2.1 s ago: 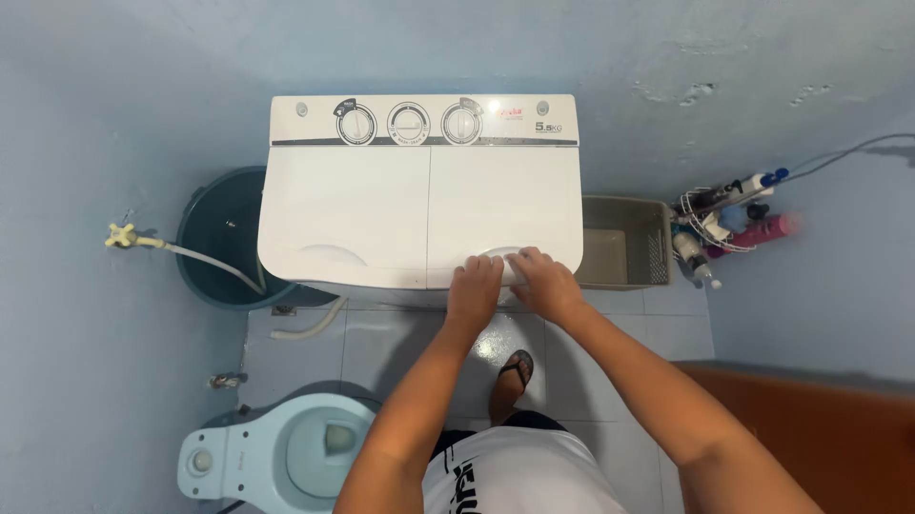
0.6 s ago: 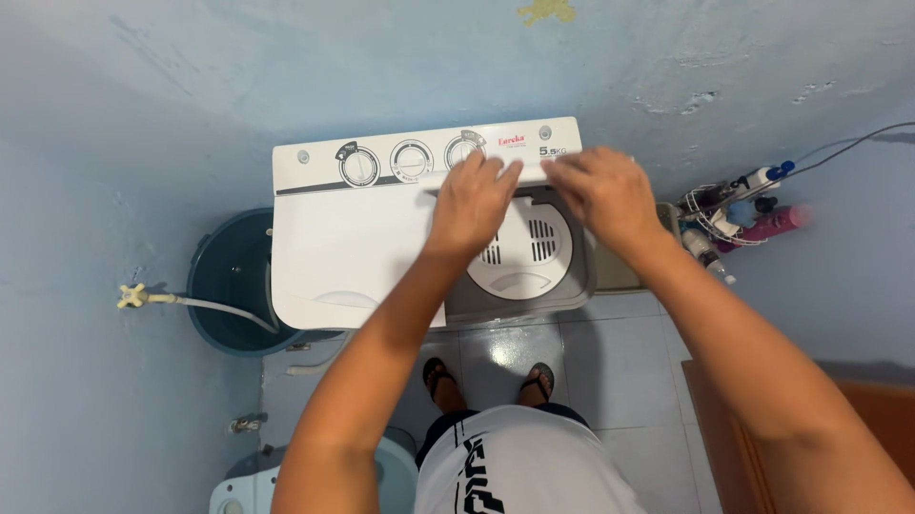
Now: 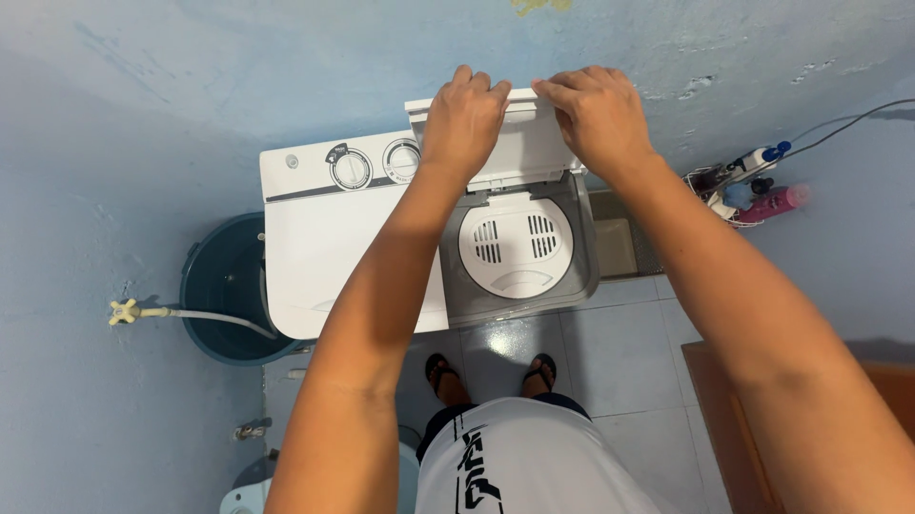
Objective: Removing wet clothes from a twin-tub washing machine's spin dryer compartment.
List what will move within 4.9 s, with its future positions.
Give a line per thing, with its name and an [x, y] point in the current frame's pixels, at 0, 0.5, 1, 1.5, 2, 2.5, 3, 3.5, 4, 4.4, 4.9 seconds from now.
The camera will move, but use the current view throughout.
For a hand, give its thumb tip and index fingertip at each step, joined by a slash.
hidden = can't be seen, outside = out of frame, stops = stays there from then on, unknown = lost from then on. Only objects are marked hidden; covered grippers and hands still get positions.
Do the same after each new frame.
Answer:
white slotted hinged inner lid: [515, 246] [515, 246] [512, 236] [511, 240] [511, 242] [513, 206] [514, 161] stops
left hand: [505, 104]/[504, 87] [500, 109]/[504, 76] [514, 297]/[513, 280] [512, 299]/[511, 280] [514, 304]/[513, 283] [510, 224]/[507, 214] [498, 160]/[495, 129] [481, 235]/[477, 214] [479, 277]/[477, 267] [472, 276]/[472, 269] [494, 247]/[482, 237]
right hand: [560, 106]/[538, 86] [562, 111]/[538, 83] [530, 289]/[527, 272] [529, 292]/[528, 278] [526, 293]/[530, 280] [545, 225]/[538, 210] [545, 201]/[540, 191] [502, 258]/[515, 235] [502, 259]/[517, 223] [518, 252]/[525, 216] [495, 254]/[501, 225]

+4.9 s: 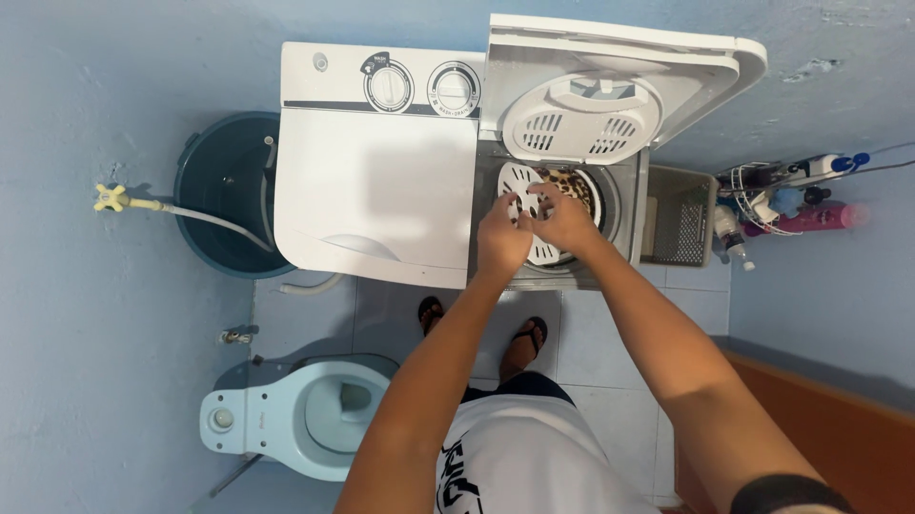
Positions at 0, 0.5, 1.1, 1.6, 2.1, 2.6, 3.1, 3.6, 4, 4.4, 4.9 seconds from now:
white perforated plastic disc: [529, 211] [504, 188] [397, 182] stops
leopard-print garment: [572, 187] [572, 187] [572, 187] [572, 187] [572, 187] [545, 208] [551, 208] [595, 210] [603, 157] [710, 165] [746, 197]
left hand: [526, 213]/[514, 198] [462, 193]/[453, 170] [354, 187]/[341, 168] [332, 177]/[318, 159] [514, 242]/[516, 226] [527, 247]/[518, 232] [534, 225]/[530, 214] [590, 174]/[585, 166] [631, 92]/[627, 102] [617, 105]/[615, 85] [674, 172]/[662, 139]
right hand: [523, 220]/[534, 188] [564, 190]/[569, 178] [452, 209]/[462, 187] [442, 234]/[447, 211] [567, 246]/[563, 235] [556, 247]/[545, 209] [561, 228]/[558, 201] [607, 199]/[622, 172] [679, 162]/[677, 152] [847, 77]/[841, 88] [890, 55]/[868, 79]

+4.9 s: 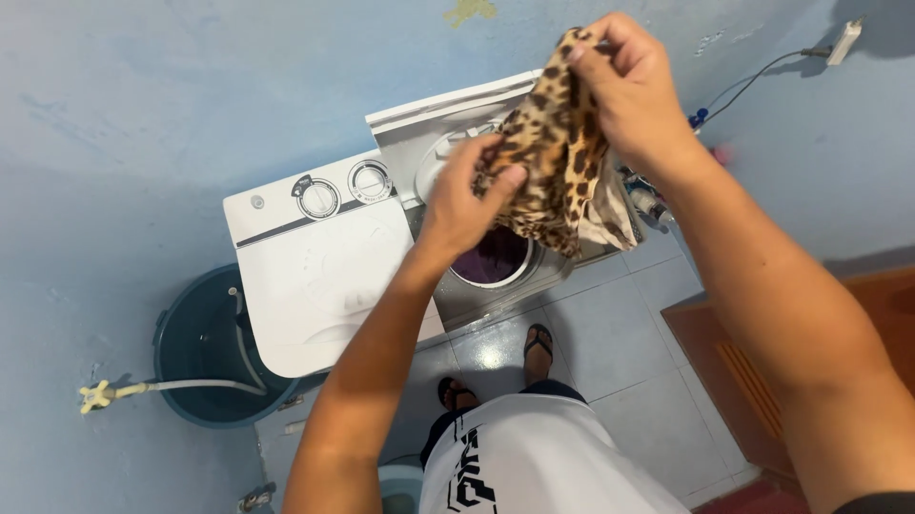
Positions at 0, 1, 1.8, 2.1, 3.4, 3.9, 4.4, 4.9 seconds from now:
leopard-print garment: [558, 157] [577, 204] [649, 155] [586, 185] [557, 192] stops
purple garment: [492, 254] [492, 254] [492, 254] [492, 254] [483, 222] [487, 229] [496, 202] [501, 175]
left hand: [507, 162]/[493, 144] [597, 155]/[597, 135] [605, 112]/[600, 110] [527, 184]/[527, 181] [487, 240]/[481, 235] [477, 250]/[470, 247] [495, 180]/[489, 172] [521, 115]/[510, 109]
right hand: [579, 41]/[581, 58] [619, 160]/[595, 153] [652, 142]/[648, 127] [601, 173]/[598, 165] [519, 219]/[505, 216] [525, 234]/[512, 229] [505, 239]/[503, 210] [535, 206]/[534, 186]

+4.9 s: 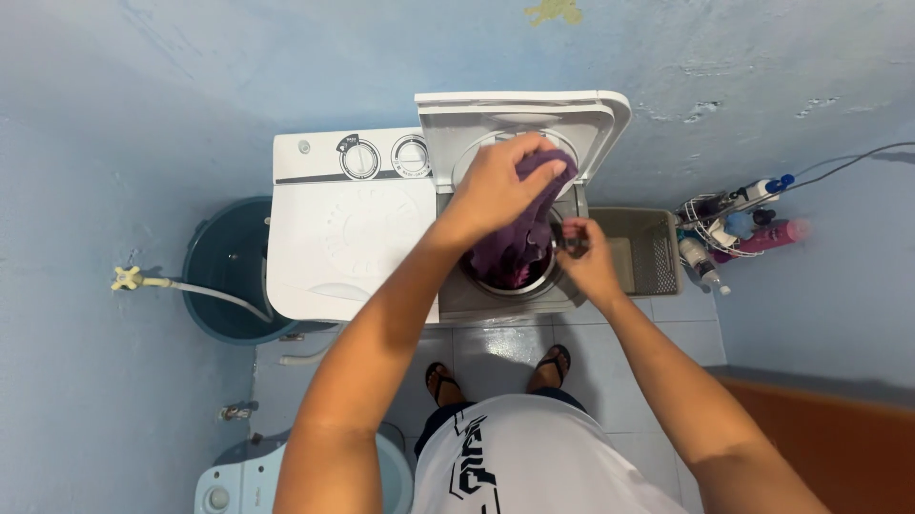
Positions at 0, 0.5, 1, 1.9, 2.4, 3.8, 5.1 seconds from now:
purple garment: [520, 221] [515, 185] [579, 209] [706, 210] [645, 232] [605, 233] [605, 233]
pink and black floral garment: [520, 273] [520, 273] [520, 273] [520, 273] [520, 273] [503, 235] [620, 164]
left hand: [560, 167]/[551, 157] [484, 75]/[478, 76] [593, 187]/[584, 169] [574, 197]/[577, 189] [525, 222]/[524, 215] [516, 225]/[511, 229] [521, 138]/[519, 125]
right hand: [558, 246]/[564, 226] [580, 208]/[584, 188] [627, 178]/[600, 173] [734, 211]/[740, 185] [684, 222]/[700, 198] [564, 237]/[552, 233] [729, 132]/[710, 125]

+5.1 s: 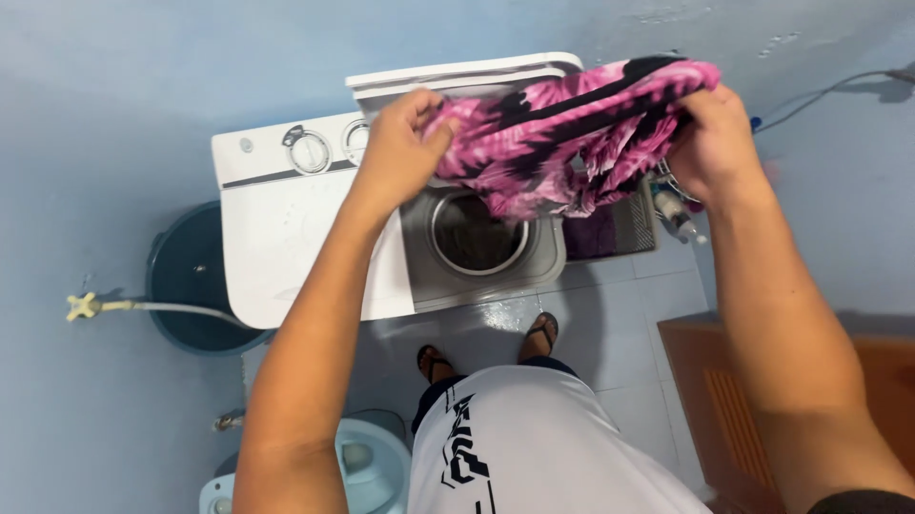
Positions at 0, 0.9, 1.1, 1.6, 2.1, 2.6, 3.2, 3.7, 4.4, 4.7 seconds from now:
pink and black floral garment: [565, 140] [662, 166] [642, 176] [621, 190] [595, 221] stops
gray garment: [478, 233] [478, 233] [478, 233] [478, 233] [478, 233] [478, 233] [478, 215] [481, 214] [489, 193] [494, 162]
left hand: [455, 125]/[452, 111] [606, 165]/[607, 151] [607, 173]/[600, 155] [546, 174]/[545, 168] [471, 207]/[469, 203] [459, 231]/[455, 226] [488, 231]/[460, 227] [476, 226]/[451, 198] [479, 204]/[468, 196] [458, 153]/[458, 148]
right hand: [677, 89]/[656, 84] [743, 121]/[729, 108] [703, 148]/[697, 135] [645, 175]/[648, 174] [640, 170]/[644, 161] [519, 214]/[507, 204] [510, 229]/[500, 220] [531, 226]/[517, 216] [529, 219]/[518, 209] [536, 190]/[530, 155]

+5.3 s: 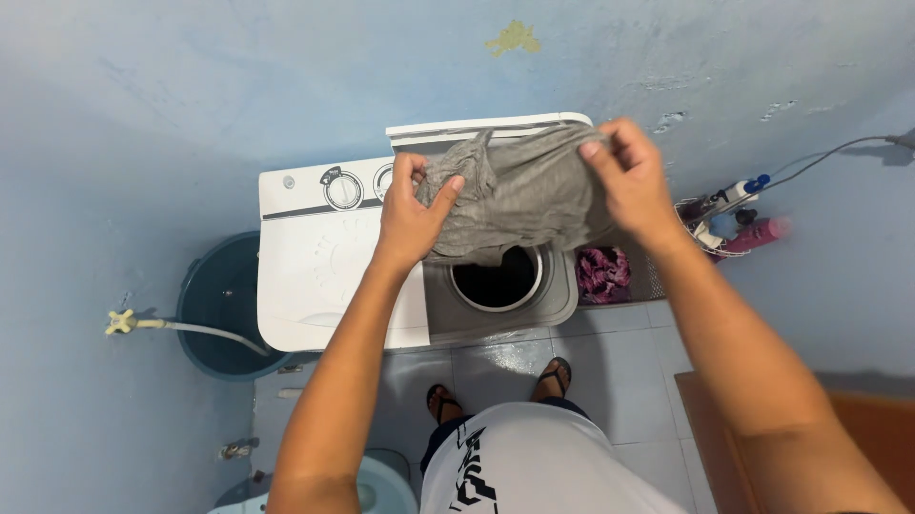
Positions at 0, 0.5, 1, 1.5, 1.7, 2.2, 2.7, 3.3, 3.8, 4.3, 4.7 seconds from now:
gray garment: [515, 193] [601, 195] [562, 210] [508, 230] [498, 230] [564, 198] [595, 209] [481, 187] [563, 155] [612, 189] [734, 163]
left hand: [460, 181]/[431, 170] [432, 193]/[421, 198] [538, 223]/[522, 189] [509, 142]/[512, 177] [505, 172]/[488, 159] [444, 169]/[441, 130] [569, 185]/[533, 171] [377, 47]/[390, 81] [434, 89]/[408, 112] [575, 110]/[574, 111] [730, 125]/[760, 95]
right hand: [586, 146]/[589, 148] [728, 71]/[724, 86] [606, 155]/[604, 137] [523, 241]/[533, 197] [538, 217]/[544, 213] [652, 98]/[671, 108] [595, 108]/[614, 117] [621, 206]/[623, 200] [718, 79]/[717, 101] [698, 92]/[674, 96] [769, 106]/[777, 94]

